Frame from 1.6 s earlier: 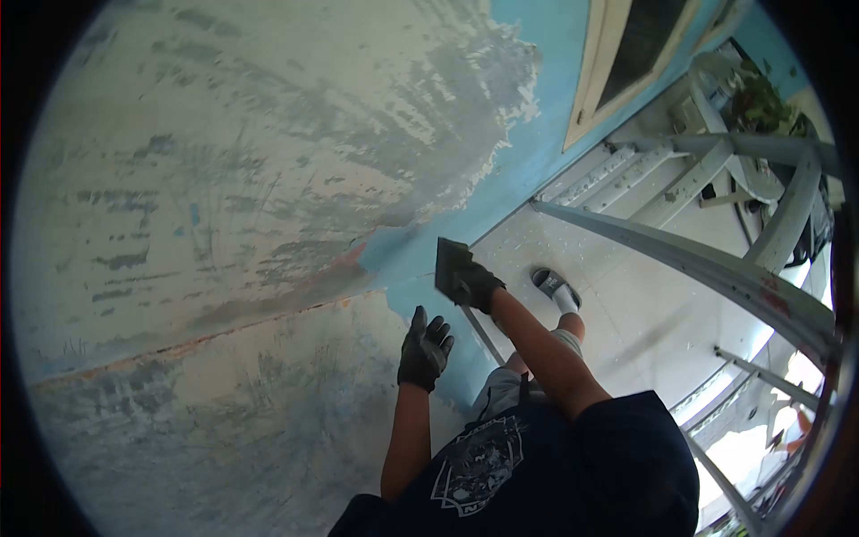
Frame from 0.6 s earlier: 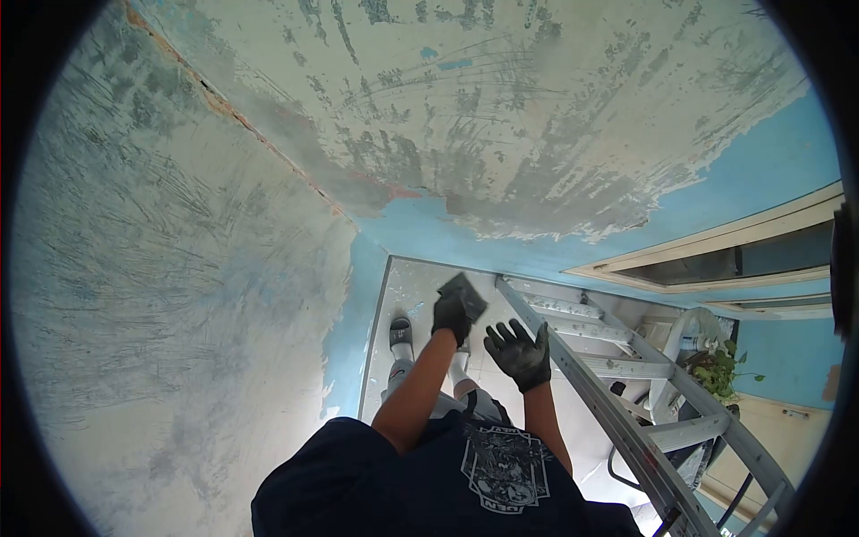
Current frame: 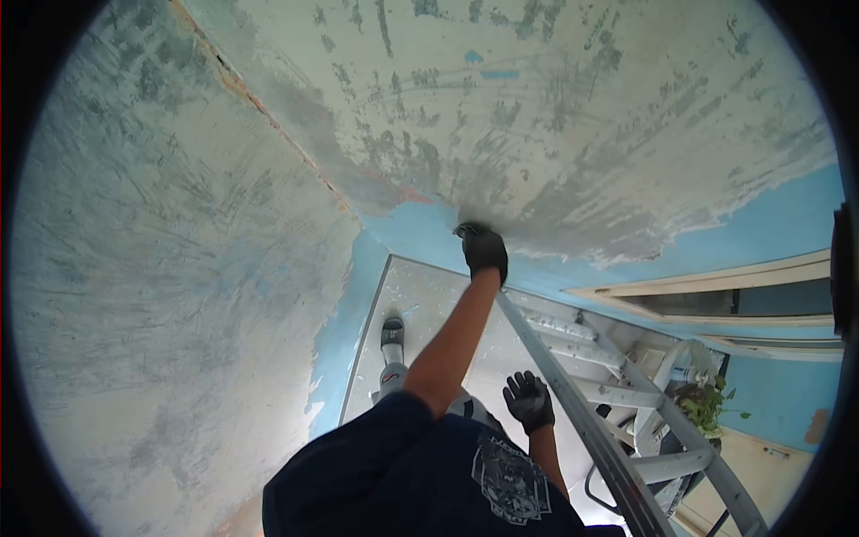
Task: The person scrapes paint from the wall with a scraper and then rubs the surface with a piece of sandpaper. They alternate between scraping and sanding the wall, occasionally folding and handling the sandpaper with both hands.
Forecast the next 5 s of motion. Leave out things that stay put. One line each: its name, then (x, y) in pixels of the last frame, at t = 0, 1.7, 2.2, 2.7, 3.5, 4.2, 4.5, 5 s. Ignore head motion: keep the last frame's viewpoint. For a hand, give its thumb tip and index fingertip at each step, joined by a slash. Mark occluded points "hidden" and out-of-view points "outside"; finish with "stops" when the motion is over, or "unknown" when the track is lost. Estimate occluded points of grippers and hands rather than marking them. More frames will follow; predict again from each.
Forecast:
dark gray sandpaper sheet: (471, 230) (471, 243) (499, 325) (595, 327) (463, 261) (530, 252) (462, 265) (475, 256)
left hand: (488, 233)/(487, 229) (480, 216)/(477, 211) (483, 349)/(488, 337) (436, 309)/(435, 297) (372, 309)/(375, 311) (357, 317)/(362, 314) (362, 320)/(369, 316) (348, 339)/(363, 324)
right hand: (538, 378)/(529, 375) (527, 362)/(519, 355) (535, 333)/(511, 319) (583, 314)/(584, 308) (459, 276)/(481, 259) (503, 242)/(498, 244) (445, 276)/(451, 271) (445, 261)/(450, 253)

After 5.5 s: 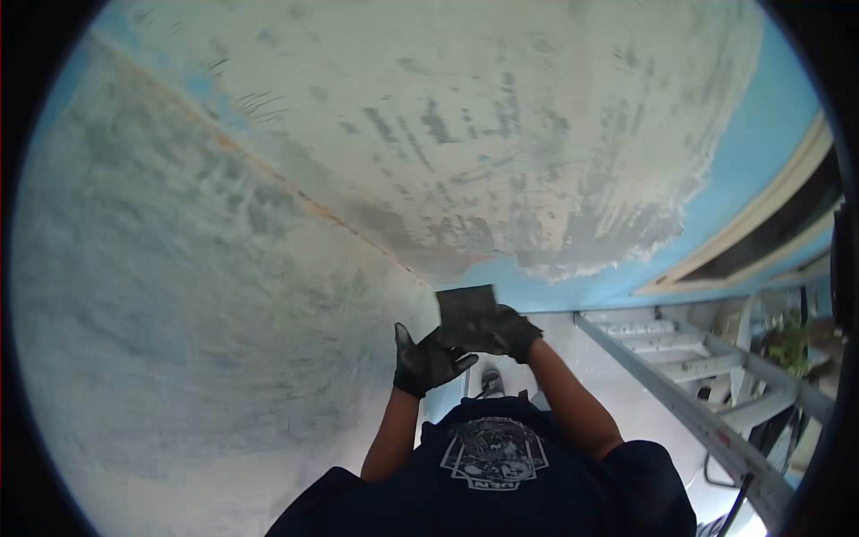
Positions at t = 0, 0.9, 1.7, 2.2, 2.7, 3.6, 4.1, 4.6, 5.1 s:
dark gray sandpaper sheet: (467, 311) (486, 101) hidden hidden hidden hidden (610, 382) (579, 480) (561, 530)
left hand: (423, 325)/(464, 320) (427, 123)/(379, 28) unknown
right hand: (469, 332)/(459, 318) (594, 295)/(571, 286) (591, 314)/(579, 300) (585, 338)/(575, 318) (612, 310)/(598, 296) (645, 328)/(637, 311) (661, 395)/(615, 373) (581, 494)/(573, 479) outside/(557, 533)

